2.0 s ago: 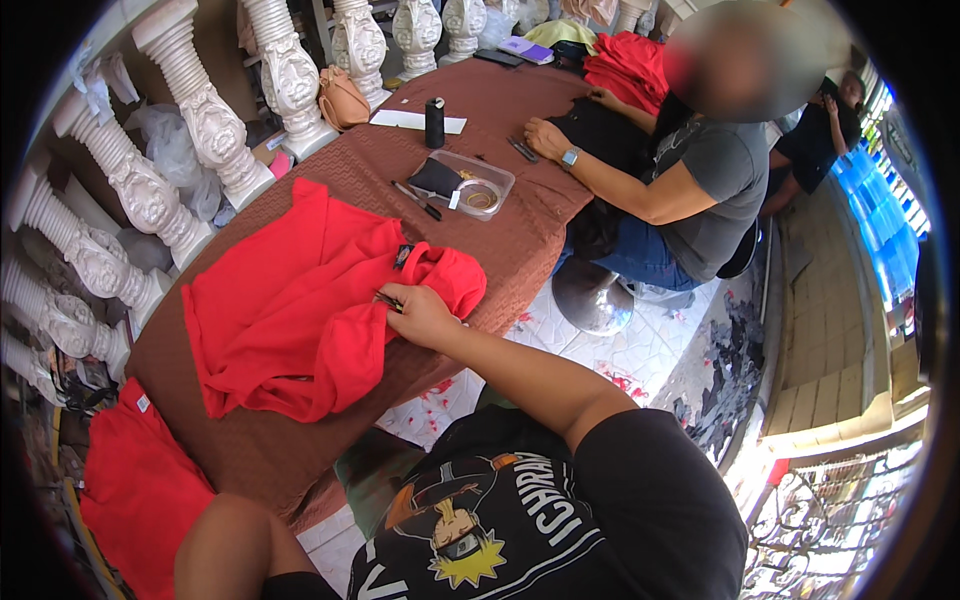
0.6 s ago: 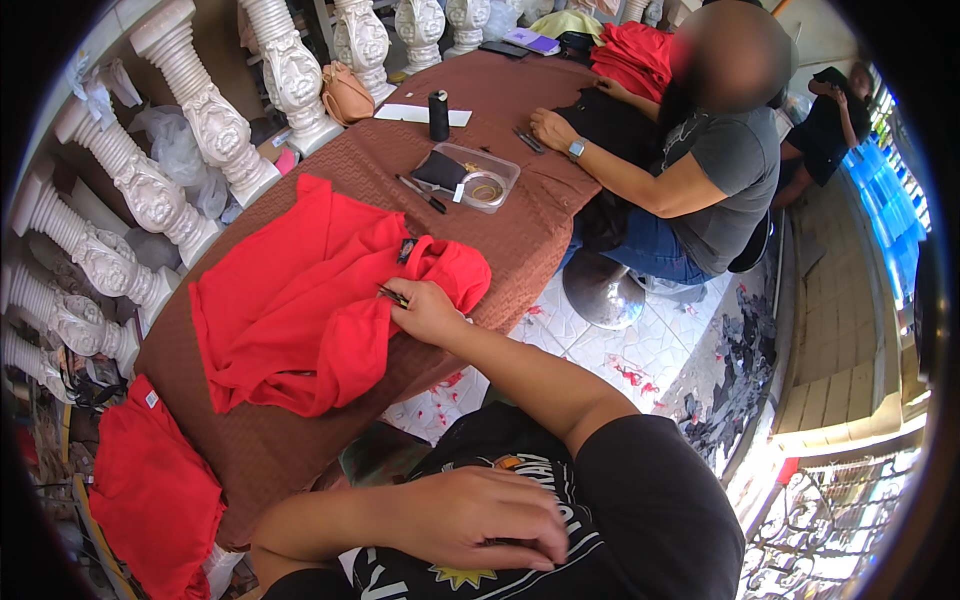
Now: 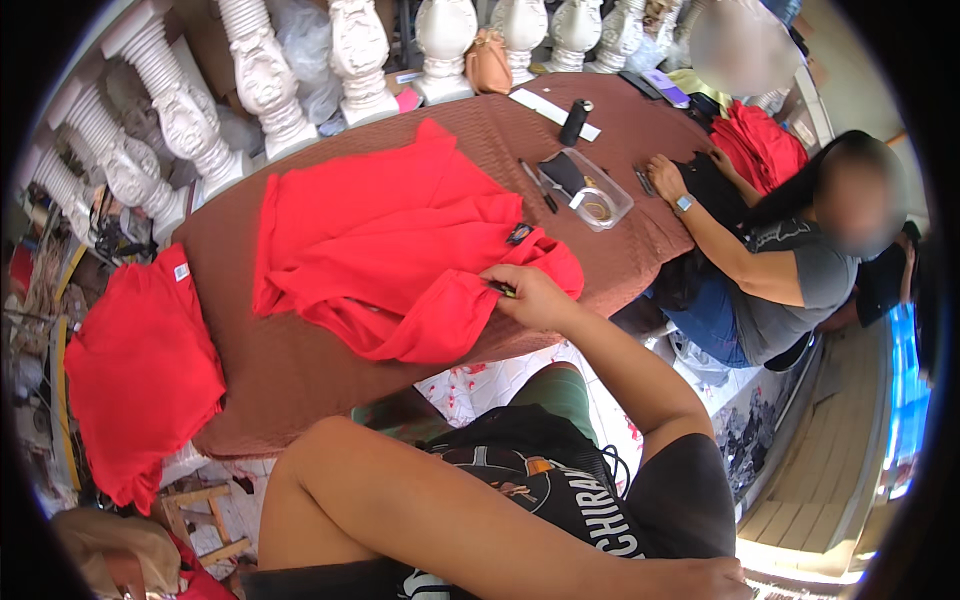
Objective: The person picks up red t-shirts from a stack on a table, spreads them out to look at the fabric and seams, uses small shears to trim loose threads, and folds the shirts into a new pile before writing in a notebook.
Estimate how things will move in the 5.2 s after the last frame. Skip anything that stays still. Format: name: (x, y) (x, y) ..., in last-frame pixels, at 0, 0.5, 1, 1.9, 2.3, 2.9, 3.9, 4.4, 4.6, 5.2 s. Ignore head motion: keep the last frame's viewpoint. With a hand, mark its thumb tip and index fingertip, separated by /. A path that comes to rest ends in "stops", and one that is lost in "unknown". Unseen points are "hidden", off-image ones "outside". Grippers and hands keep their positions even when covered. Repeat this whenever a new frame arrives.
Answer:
red t-shirt: (405, 247) (393, 225) (392, 240) (401, 252) (416, 249) (419, 245) (426, 249) (468, 243) (470, 232) (477, 243)
yellow thread snips: (502, 288) (519, 262) (511, 253) (604, 228) (631, 216) (502, 288) (512, 299) (477, 328) (519, 300) (614, 259)
white fabric strip: hidden hidden (524, 304) (557, 286) (598, 275) (506, 341) (510, 341) (533, 326) (543, 319) (582, 294)
left hand: outside (449, 294)/(455, 245) (413, 263)/(425, 265) (331, 310)/(342, 279) (398, 300)/(400, 296) (438, 321)/(413, 302) (441, 318)/(435, 297) (434, 327)/(437, 295) (454, 331)/(437, 276) (355, 276)/(370, 242)
right hand: (498, 300)/(480, 281) (510, 285)/(508, 269) (484, 261)/(491, 271) (572, 231)/(564, 221) (599, 206)/(598, 179) (465, 301)/(466, 289) (470, 311)/(475, 298) (459, 337)/(456, 312) (491, 306)/(481, 283) (571, 247)/(562, 229)

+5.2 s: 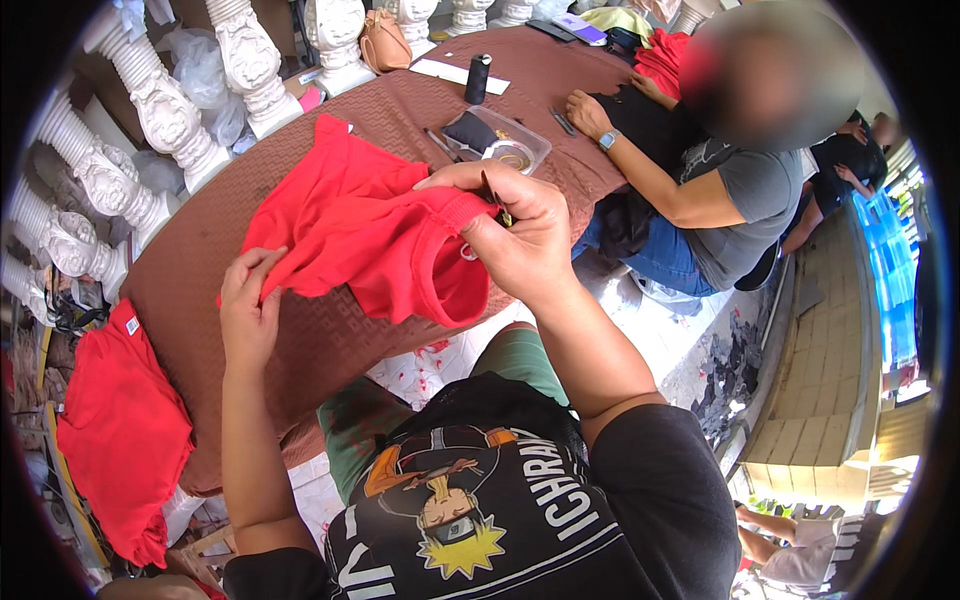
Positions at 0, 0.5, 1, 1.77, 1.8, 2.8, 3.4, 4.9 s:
red t-shirt: (367, 225) (389, 222) (340, 164) (334, 273) (335, 272) (351, 249) (323, 238) (298, 281)
yellow thread snips: (498, 206) (557, 196) (537, 61) (476, 178) (476, 178) (569, 146) (581, 160) (515, 208)
white fabric strip: (470, 252) (493, 241) hidden hidden hidden (527, 225) (547, 231) (503, 278)
left hand: (272, 288)/(276, 251) (253, 286)/(255, 263) (138, 276)/(128, 260) (342, 387)/(328, 392) (346, 387)/(330, 392) (298, 271)/(275, 242) (163, 228)/(155, 215) (229, 341)/(221, 320)
right hand: (445, 205)/(430, 188) (491, 175)/(478, 156) (505, 78)/(493, 64) (446, 183)/(437, 183) (446, 184)/(437, 184) (536, 143)/(523, 138) (548, 154)/(535, 149) (456, 243)/(461, 221)

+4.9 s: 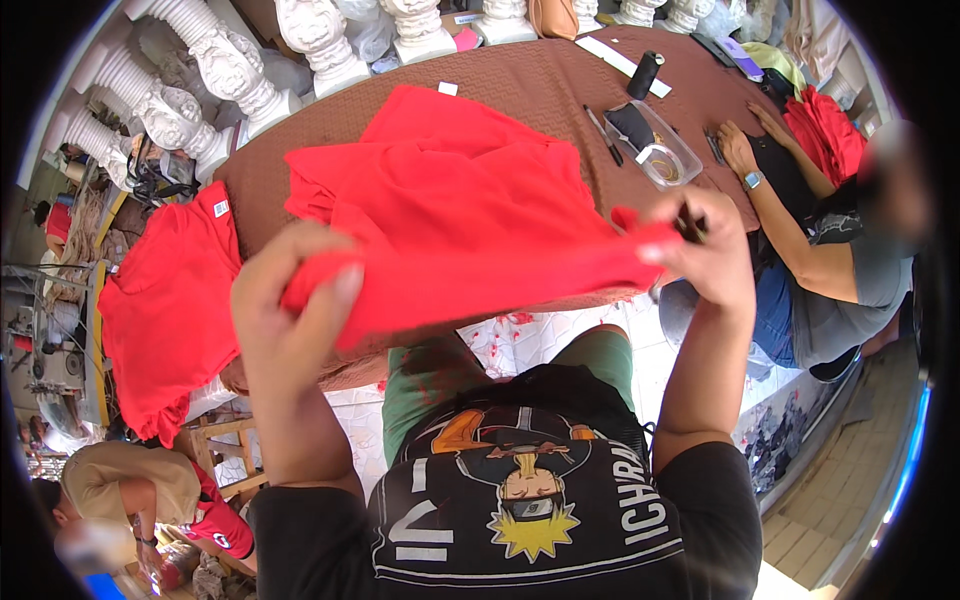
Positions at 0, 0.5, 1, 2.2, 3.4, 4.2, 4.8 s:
red t-shirt: (458, 217) (460, 203) (465, 204) (471, 191) (471, 191) (471, 191) (462, 197)
yellow thread snips: (690, 225) (537, 203) (520, 142) (504, 232) stops
left hand: (354, 256)/(349, 231) (474, 215)/(470, 183) (480, 222)/(469, 189) (478, 224)/(467, 189) unknown
right hand: (626, 236)/(633, 216) (533, 203)/(521, 180) (511, 148)/(499, 107) (510, 244)/(504, 221) stops

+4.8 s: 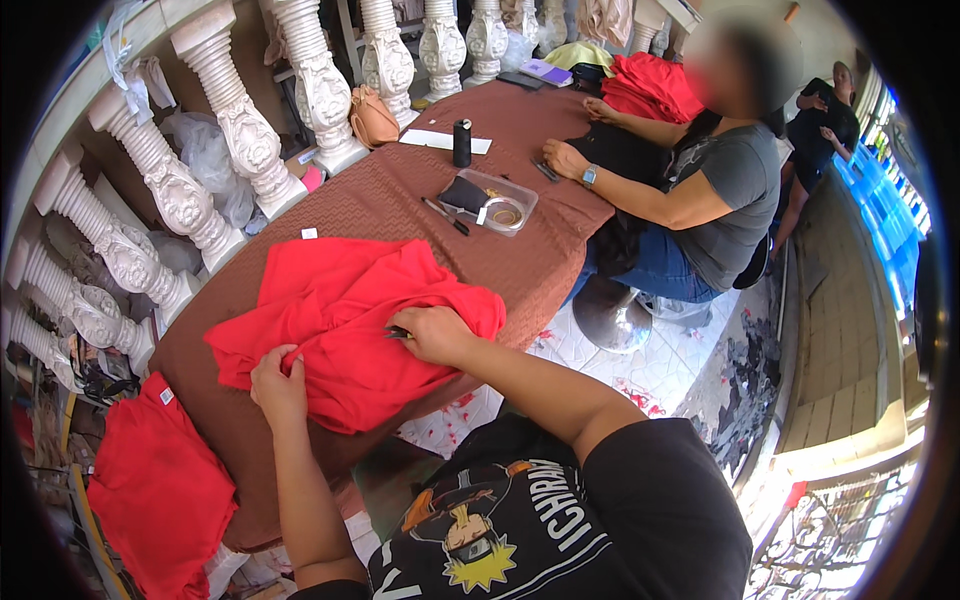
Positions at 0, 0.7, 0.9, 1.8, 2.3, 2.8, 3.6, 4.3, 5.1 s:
red t-shirt: (354, 322) (359, 324) (358, 325) (343, 318) (336, 316) (336, 316) (336, 316) (336, 318) (350, 313)
yellow thread snips: (399, 333) hidden hidden (470, 268) hidden hidden hidden hidden (478, 262)
white fabric strip: hidden (570, 465) (609, 468) (490, 209) (706, 403) hidden hidden hidden (500, 277)
left hand: (296, 361)/(286, 347) (324, 361)/(306, 343) (324, 362)/(306, 342) (339, 344)/(328, 320) (390, 349)/(377, 331) unknown
right hand: (405, 339)/(396, 327) (664, 550)/(656, 542) (575, 502)/(537, 497) (470, 302)/(455, 280) (808, 493)/(795, 526) (793, 534)/(808, 508) (775, 531)/(786, 520) (830, 375)/(844, 358) (417, 301)/(393, 270)

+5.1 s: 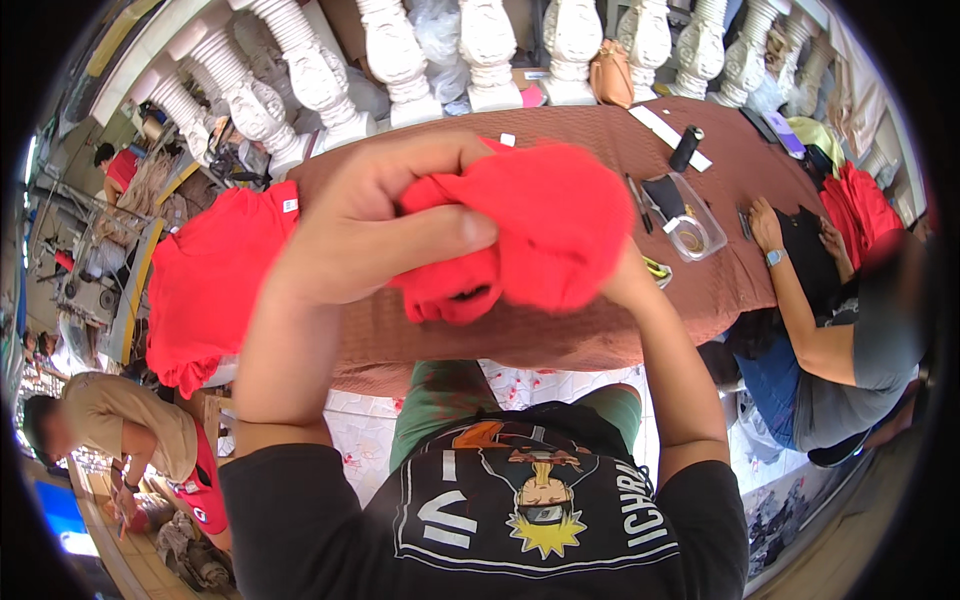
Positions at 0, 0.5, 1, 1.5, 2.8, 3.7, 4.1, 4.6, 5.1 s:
red t-shirt: (510, 232) (453, 285) (427, 224) (418, 178) (449, 211) stops
left hand: (444, 209)/(475, 173) (298, 232)/(360, 234) (230, 209)/(262, 191) (121, 184)/(146, 151) (309, 270)/(309, 270) (312, 272)/(309, 272) (312, 273)/(290, 278) (319, 274)/(299, 287) (309, 276)/(288, 289)
right hand: (576, 261)/(572, 221) (599, 134)/(580, 130) (651, 91)/(627, 84) (740, 101)/(705, 82) (553, 263)/(565, 271) (554, 266)/(569, 273) (554, 264)/(565, 268) (549, 264)/(556, 266) (550, 267)/(555, 264)

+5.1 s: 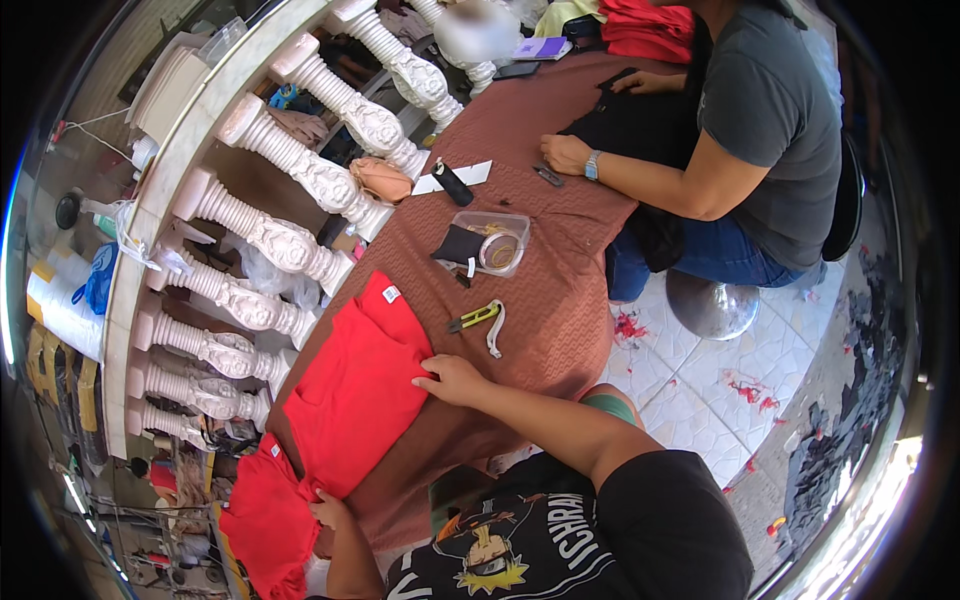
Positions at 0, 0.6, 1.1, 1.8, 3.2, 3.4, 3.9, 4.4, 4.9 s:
red t-shirt: (357, 385) (352, 395) (347, 411) (293, 423) (268, 522) (268, 518) (264, 518) (280, 519) (283, 517)
right hand: (416, 383)/(426, 374) (424, 377)/(440, 373) (436, 354)/(449, 345) (297, 284)/(302, 277) (357, 485)/(346, 473) stops

